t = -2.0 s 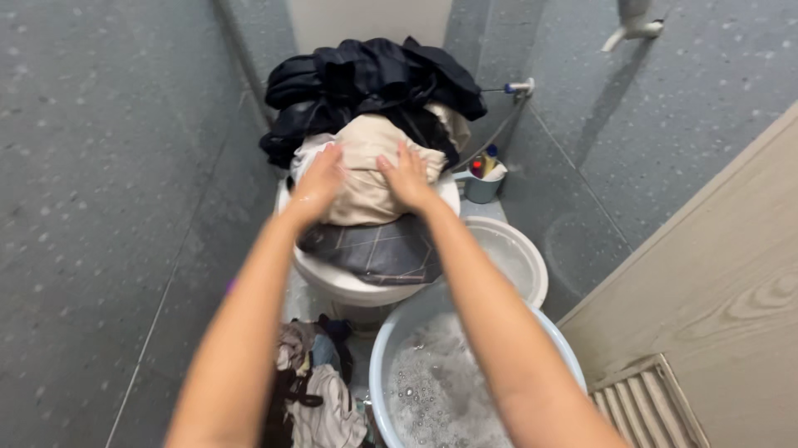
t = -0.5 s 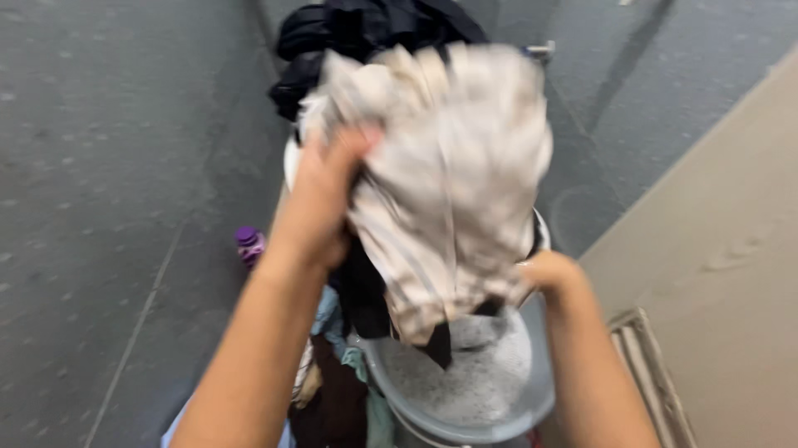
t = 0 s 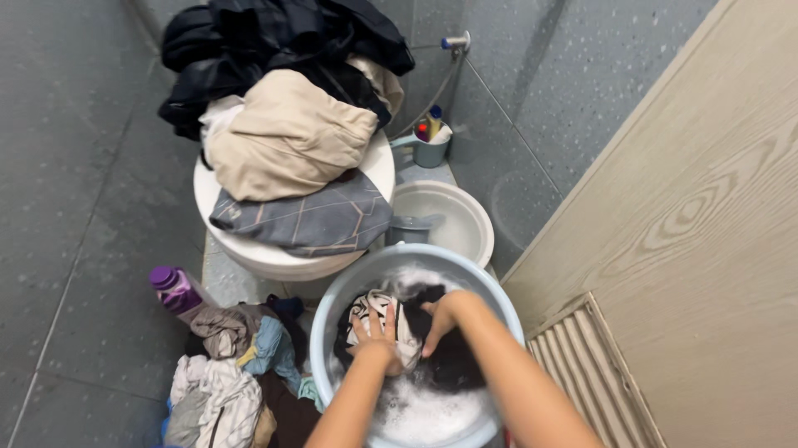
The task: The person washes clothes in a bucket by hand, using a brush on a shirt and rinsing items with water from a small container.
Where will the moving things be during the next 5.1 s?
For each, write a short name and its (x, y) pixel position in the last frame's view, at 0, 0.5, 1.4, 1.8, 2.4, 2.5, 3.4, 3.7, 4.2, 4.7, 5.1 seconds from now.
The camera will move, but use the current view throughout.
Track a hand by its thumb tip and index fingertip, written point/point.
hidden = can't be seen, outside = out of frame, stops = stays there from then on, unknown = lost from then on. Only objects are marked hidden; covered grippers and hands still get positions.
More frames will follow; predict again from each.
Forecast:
cream striped garment: (378, 324) (418, 334) (415, 272) (424, 347) (422, 322) (420, 319) (425, 334) (408, 345) (405, 335) (417, 351) (409, 343)
black drawstring garment: (446, 342) (446, 354) (445, 399) stops
left hand: (399, 373)/(390, 305) (416, 349)/(405, 326) (355, 165)/(353, 165) (391, 314)/(385, 299) (405, 308)/(405, 300) (397, 295)/(397, 290) (354, 277)/(370, 262) (354, 279)/(372, 261) (378, 263)/(380, 263) (403, 289)/(422, 300) (370, 281)/(401, 283)
right hand: (427, 354)/(425, 305) (426, 340)/(429, 311) (511, 226)/(498, 223) (455, 312)/(451, 294) (426, 332)/(435, 318) (435, 321)/(440, 309) (502, 305)/(505, 306) (472, 306)/(468, 290) (405, 287)/(412, 291) (433, 261)/(442, 261) (444, 267)/(444, 246)

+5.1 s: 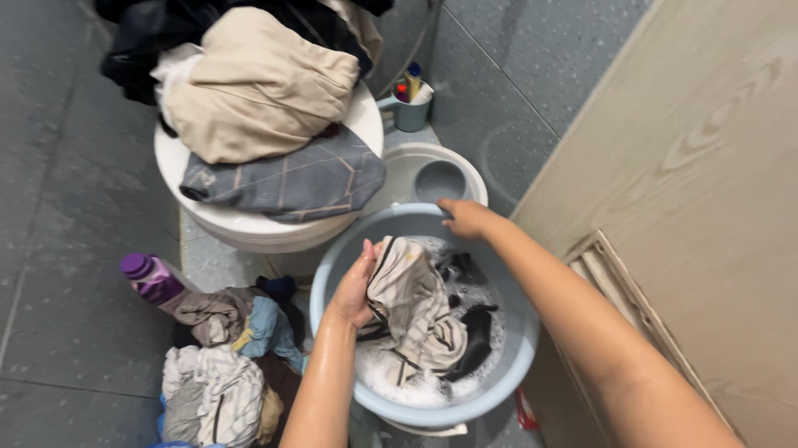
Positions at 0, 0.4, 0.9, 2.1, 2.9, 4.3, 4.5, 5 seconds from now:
cream striped garment: (414, 305) (410, 287) (418, 269) (424, 285) (454, 324) (430, 288) (427, 290) (431, 279)
light blue wash basin: (424, 315) (427, 326) (427, 326) (448, 309) (464, 347) stops
green scrub brush: hidden hidden hidden hidden (334, 269) hidden (287, 317) (255, 346)
left hand: (366, 244)/(399, 244) (376, 226)/(395, 207) (366, 187)/(380, 225) (456, 262)/(441, 241) (466, 260)/(461, 259) (388, 230)/(421, 216) (383, 233)/(416, 223) (390, 235)/(409, 240)
right hand: (441, 226)/(439, 205) (412, 222)/(406, 210) (440, 206)/(438, 206) (424, 222)/(432, 200) (393, 266)/(389, 262) (360, 247)/(348, 241) (294, 282)/(294, 291) (272, 322)/(233, 325)

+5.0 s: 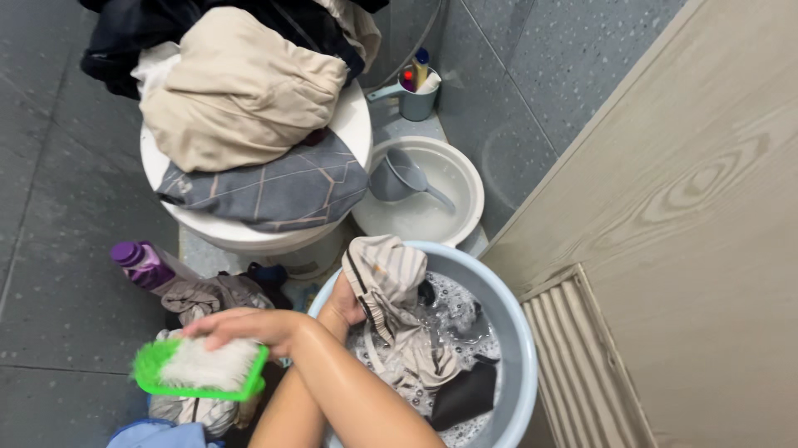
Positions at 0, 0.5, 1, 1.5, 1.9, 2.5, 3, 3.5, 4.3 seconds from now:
cream striped garment: (397, 305) (363, 328) (341, 363) (341, 356) (338, 349) (345, 351) (330, 353) (351, 350) (341, 344)
green scrub brush: (202, 367) (455, 308) (438, 309) (445, 322) (360, 326) (401, 269) (364, 306) (411, 285) (370, 304)
left hand: (361, 255)/(378, 264) (316, 282)/(359, 271) (289, 329)/(329, 322) (280, 318)/(319, 308) (331, 326)/(337, 302) (316, 336)/(330, 294) (328, 343)/(333, 296) (328, 350)/(345, 312) (334, 341)/(339, 294)
right hand: (217, 349)/(186, 343) (483, 277)/(464, 271) (395, 281)/(416, 286) (413, 299)/(428, 304) (347, 329)/(354, 340) (364, 267)/(375, 282) (331, 324)/(343, 328) (408, 270)/(413, 284) (338, 316)/(350, 319)

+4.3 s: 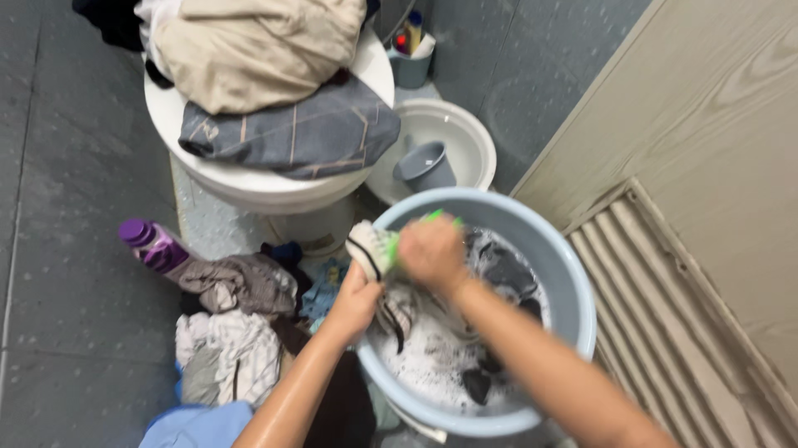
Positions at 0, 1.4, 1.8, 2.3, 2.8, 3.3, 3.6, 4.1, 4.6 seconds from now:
cream striped garment: (389, 286) (403, 289) (391, 299) (383, 287) (380, 285) (401, 290) (382, 289) (401, 297) (403, 320)
green scrub brush: (418, 236) (443, 253) (418, 247) (396, 263) (406, 251) (447, 226) (414, 247) (438, 197) hidden
left hand: (383, 284)/(379, 237) (370, 289)/(370, 239) (382, 289)/(378, 245) (382, 290)/(383, 242) (375, 289)/(378, 239) (373, 288)/(372, 239) (374, 291)/(369, 238) (379, 295)/(377, 248) (389, 298)/(390, 277)
right hand: (392, 245)/(404, 249) (428, 236)/(444, 237) (399, 241)/(408, 255) (395, 242)/(401, 258) (385, 255)/(398, 266) (454, 202)/(457, 215) (404, 237)/(410, 250) (406, 184)/(421, 197) (420, 334)/(396, 302)

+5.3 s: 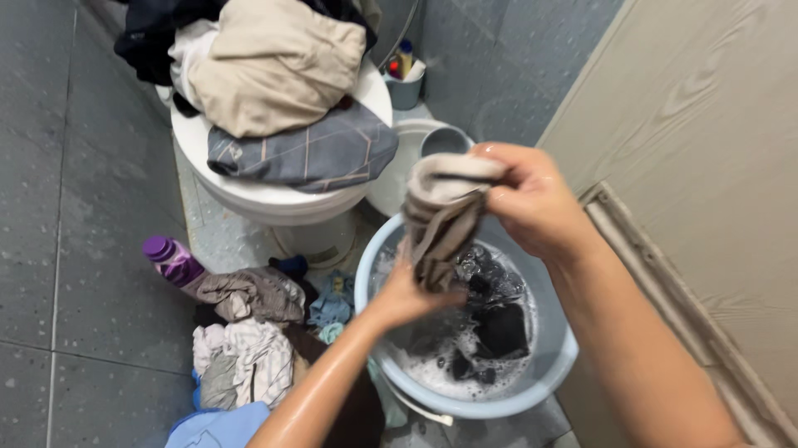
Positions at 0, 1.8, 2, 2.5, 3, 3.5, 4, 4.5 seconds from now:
cream striped garment: (443, 218) (265, 2) stops
black drawstring garment: (493, 324) (470, 299) (465, 304) (473, 297) (462, 289) (455, 289) (538, 135) (493, 234)
left hand: (455, 290)/(423, 222) (407, 266)/(391, 255) (406, 262)/(403, 256) (432, 299)/(418, 284) (434, 202)/(439, 205) (429, 322)/(402, 267) (459, 224)/(442, 211) (486, 187)/(499, 171)
right hand: (489, 200)/(465, 179) outside (431, 207)/(419, 213) (456, 243)/(467, 251) (450, 287)/(472, 204) (452, 251)/(447, 262) outside (515, 232)/(449, 239)

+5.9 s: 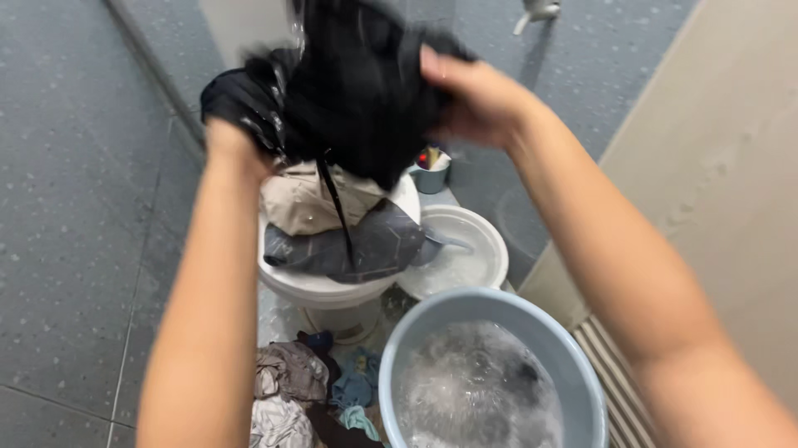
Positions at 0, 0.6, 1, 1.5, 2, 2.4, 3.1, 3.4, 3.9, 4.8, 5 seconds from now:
black drawstring garment: (355, 93) (302, 145) stops
taupe shorts with floral trim: (291, 371) (291, 371) (292, 375) (348, 334) (491, 362) (467, 394) (474, 370) (458, 383) (483, 353) (522, 242) (544, 288)
left hand: (257, 88)/(279, 83) (242, 287)/(243, 286) (294, 388)/(252, 364) (341, 322)/(300, 294) (437, 370)/(440, 333) (437, 394)/(441, 372) (420, 342)/(435, 343) (420, 306)/(403, 293) (451, 318)/(461, 306) (476, 305)/(451, 297) (436, 312)/(427, 309)
right hand: (431, 59)/(404, 60) (400, 227)/(403, 224) (464, 428)/(456, 408) (457, 381)/(431, 334) (519, 369)/(521, 335) outside/(494, 430) (555, 292)/(544, 300) (523, 374)/(514, 369) (473, 368)/(471, 363) (650, 290)/(641, 198) (691, 275)/(682, 213)

